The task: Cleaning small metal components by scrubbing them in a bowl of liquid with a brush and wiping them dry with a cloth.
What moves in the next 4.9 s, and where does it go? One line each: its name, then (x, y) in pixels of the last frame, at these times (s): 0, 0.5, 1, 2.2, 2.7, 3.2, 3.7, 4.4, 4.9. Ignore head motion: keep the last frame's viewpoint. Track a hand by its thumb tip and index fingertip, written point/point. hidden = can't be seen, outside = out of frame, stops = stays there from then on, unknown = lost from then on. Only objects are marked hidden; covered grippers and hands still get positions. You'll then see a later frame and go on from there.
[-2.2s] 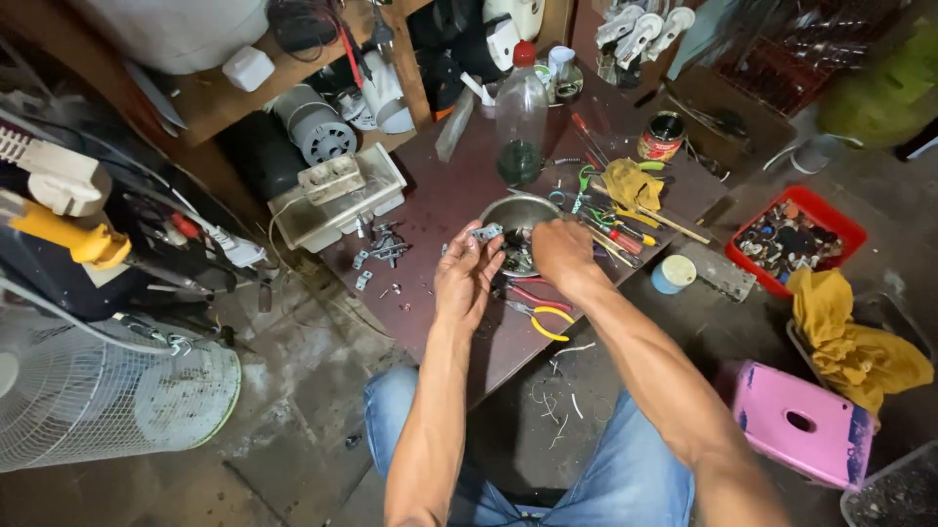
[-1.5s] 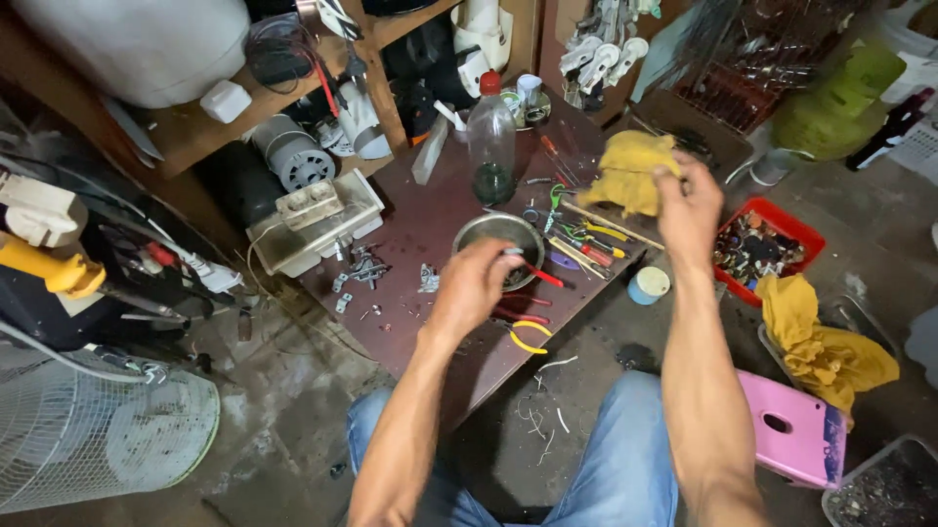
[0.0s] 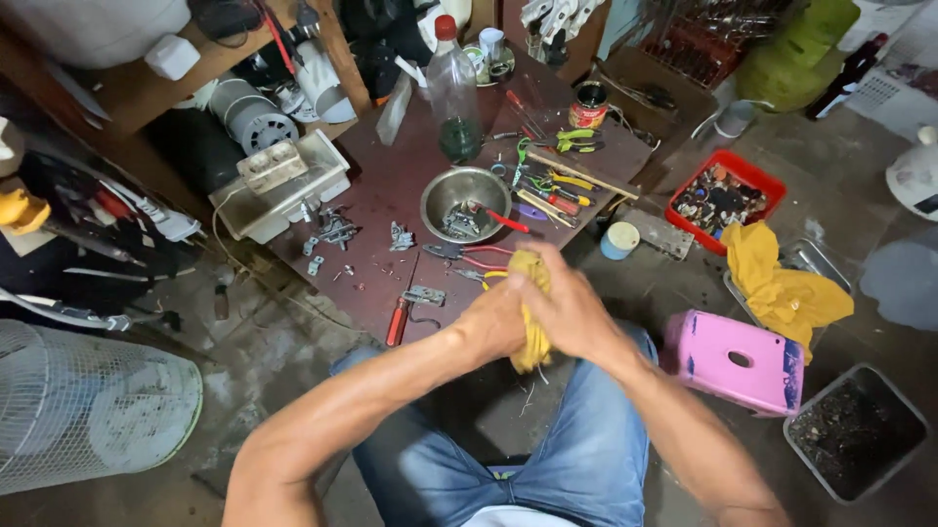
small yellow cloth: (531, 310) (578, 269) (544, 300) (516, 292) (506, 280) (506, 256) (521, 266) (525, 334) (519, 317)
flat silver metal bracket: hidden (511, 266) (536, 273) hidden hidden (498, 274) (518, 280) (496, 293) (490, 288)
left hand: (538, 320)/(535, 323) (488, 259)/(507, 252) (553, 343)/(537, 277) (499, 293)/(505, 285) (470, 257)/(480, 281) (491, 273)/(492, 271) (491, 289)/(490, 286) (482, 303)/(489, 295) (489, 297)/(485, 284)
right hand: (512, 278)/(519, 248) (598, 194)/(575, 206) (555, 270)/(549, 256) (524, 288)/(519, 299) (501, 274)/(499, 278) (518, 265)/(518, 246) (546, 268)/(532, 246) (520, 311)/(520, 290) (532, 300)/(525, 281)

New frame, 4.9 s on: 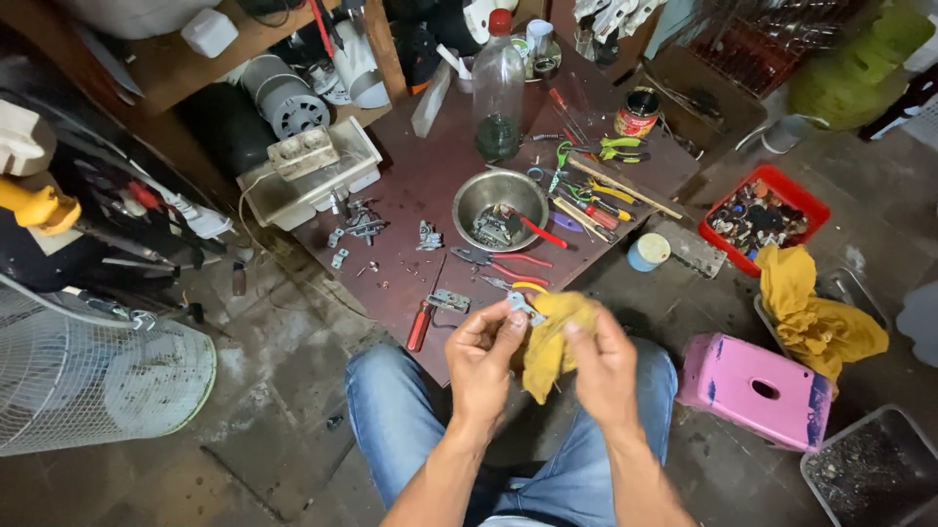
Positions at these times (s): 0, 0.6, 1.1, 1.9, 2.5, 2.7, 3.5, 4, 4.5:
red toothbrush: (538, 230) (538, 230) (538, 230) (526, 217) (530, 211) (532, 212) (556, 198) (546, 208) (546, 208)
small yellow cloth: (553, 340) (558, 366) (613, 307) (603, 193) stops
flat silver metal bracket: (525, 307) (531, 350) (405, 199) hidden hidden hidden hidden hidden hidden
left hand: (524, 317)/(519, 302) (528, 355)/(525, 364) (400, 205)/(400, 203) (407, 221)/(407, 223) (473, 297)/(474, 287) (473, 278)/(472, 274) (503, 212)/(502, 206) (495, 203)/(494, 199) (493, 204)/(491, 202)
right hand: (569, 325)/(563, 303) (552, 359)/(541, 319) (627, 277)/(647, 259) (536, 231)/(546, 220) (552, 230)/(551, 223) (550, 234)/(551, 230) (570, 217)/(566, 207) (554, 237)/(552, 221) (561, 239)/(555, 224)

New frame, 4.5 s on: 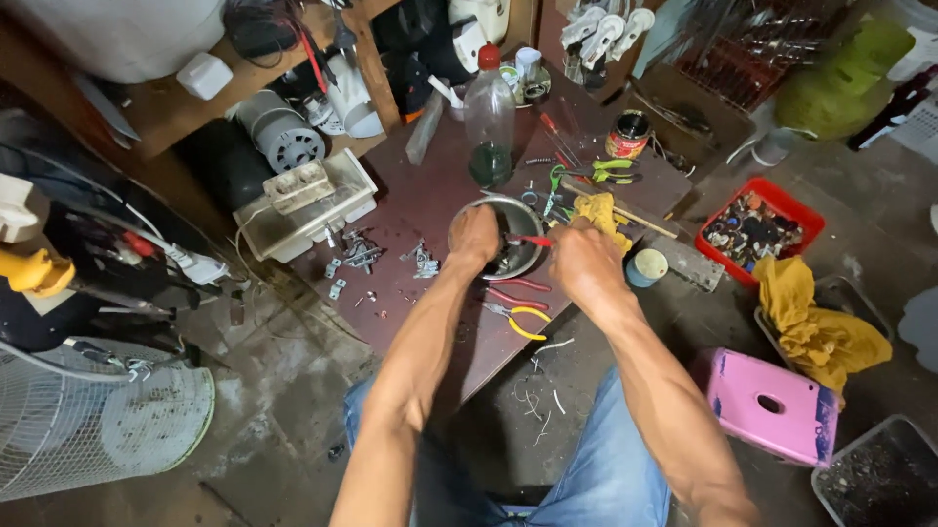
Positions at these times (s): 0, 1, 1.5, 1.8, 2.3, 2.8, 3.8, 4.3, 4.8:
red toothbrush: (541, 240) (528, 231) (534, 253) (542, 248) (541, 246) (522, 253) (532, 241) (542, 252) (534, 248)
small dark metal component: hidden (472, 230) (482, 234) (481, 229) (493, 232) (505, 234) (480, 236) (491, 241) (488, 227)
left hand: (489, 233)/(487, 230) (470, 229)/(470, 215) (482, 228)/(485, 221) (476, 222)/(486, 218) (481, 227)/(486, 218) (499, 233)/(501, 227) (489, 238)/(484, 225) (503, 243)/(500, 233) (496, 226)/(498, 211)
right hand: (557, 268)/(551, 253) (548, 250)/(543, 238) (556, 287)/(540, 266) (558, 273)/(546, 257) (559, 273)/(550, 254) (546, 276)/(539, 262) (546, 262)/(540, 250) (557, 275)/(549, 261) (546, 268)/(540, 256)

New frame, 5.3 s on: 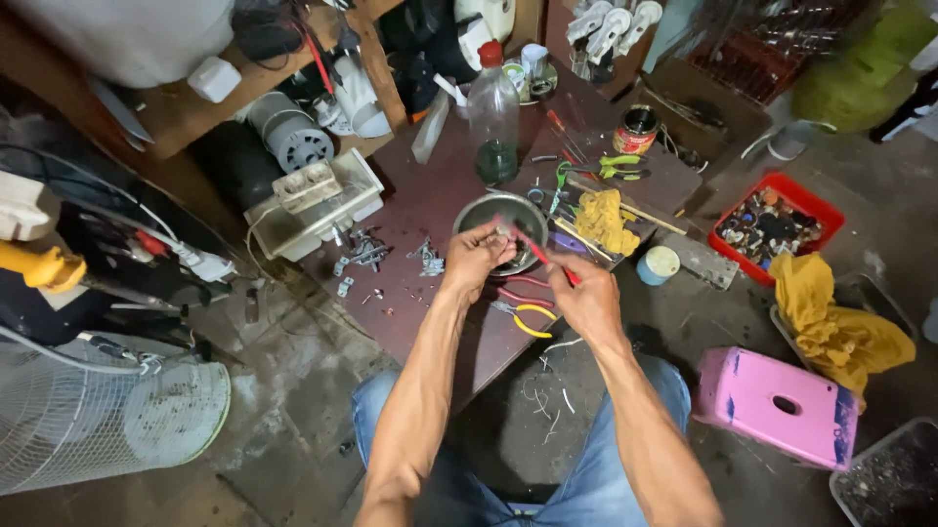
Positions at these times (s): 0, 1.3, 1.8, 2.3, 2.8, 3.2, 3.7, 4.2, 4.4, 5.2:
red toothbrush: (535, 250) (515, 239) (525, 253) (524, 252) (528, 248) (522, 254) (527, 248) (525, 237) (529, 252) (513, 240)
left hand: (505, 238)/(500, 223) (475, 229)/(482, 222) (488, 228)/(493, 230) (483, 229)/(487, 229) (480, 233)/(486, 226) (488, 232)/(492, 225) (483, 236)/(486, 227) (472, 229)/(473, 220) stops
right hand: (549, 268)/(542, 254) (532, 250)/(528, 250) (536, 275)/(531, 262) (537, 276)/(529, 265) (539, 275)/(533, 263) (534, 278)/(531, 262) (537, 270)/(532, 258) (528, 253)/(527, 252) (536, 276)/(530, 266) (522, 250)/(524, 254)

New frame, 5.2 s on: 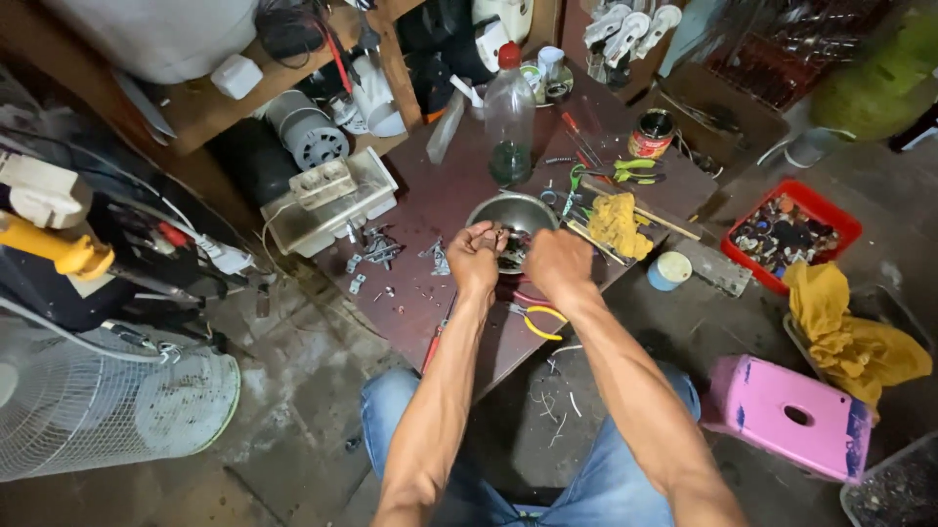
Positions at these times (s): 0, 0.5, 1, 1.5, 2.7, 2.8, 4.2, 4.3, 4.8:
red toothbrush: (526, 243) (542, 248) (537, 249) (524, 245) (544, 245) (544, 243) (540, 244) (541, 244) (546, 235)
small dark metal component: (494, 234) (506, 241) (506, 242) (495, 239) (510, 229) (513, 228) (512, 232) (513, 231) (491, 224)
left hand: (490, 232)/(489, 225) (502, 234)/(501, 231) (504, 236)/(505, 233) (492, 235)/(494, 227) (503, 226)/(502, 224) (508, 225)/(505, 225) (514, 224)/(519, 235) (524, 229)/(514, 224) (496, 224)/(487, 220)
right hand: (535, 253)/(536, 258) (551, 273)/(545, 264) (546, 273)/(539, 263) (532, 262)/(532, 265) (550, 274)/(550, 258) (549, 271)/(549, 256) (545, 276)/(542, 265) (543, 277)/(541, 265) (550, 253)/(547, 250)

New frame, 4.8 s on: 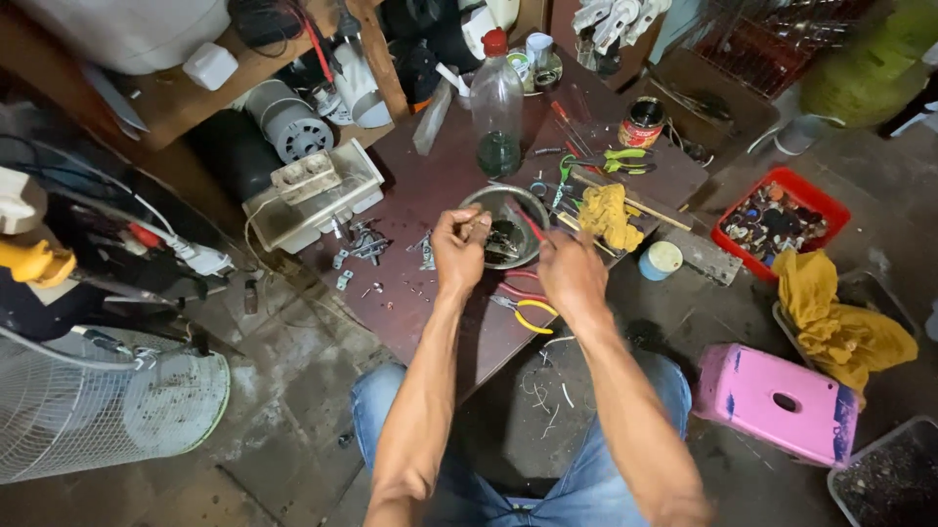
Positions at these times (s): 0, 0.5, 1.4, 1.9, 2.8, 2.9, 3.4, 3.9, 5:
red toothbrush: (535, 228) (530, 231) (534, 241) (533, 244) (542, 240) (546, 240) (533, 241) (535, 244) (545, 245)
small dark metal component: (479, 218) (477, 224) (498, 227) (498, 225) (495, 220) (494, 219) (493, 223) (498, 227) (503, 223)
left hand: (485, 218)/(476, 214) (496, 231)/(476, 215) (509, 235)/(494, 224) (510, 236)/(497, 223) (502, 230)/(486, 219) (501, 229)/(485, 218) (510, 229)/(484, 219) (518, 232)/(489, 223) (507, 234)/(499, 226)
right hand: (539, 247)/(537, 244) (536, 251)/(533, 250) (539, 263)/(534, 248) (538, 264)/(535, 251) (555, 257)/(550, 243) (560, 255)/(552, 244) (546, 262)/(540, 250) (543, 267)/(540, 255) (552, 264)/(547, 253)

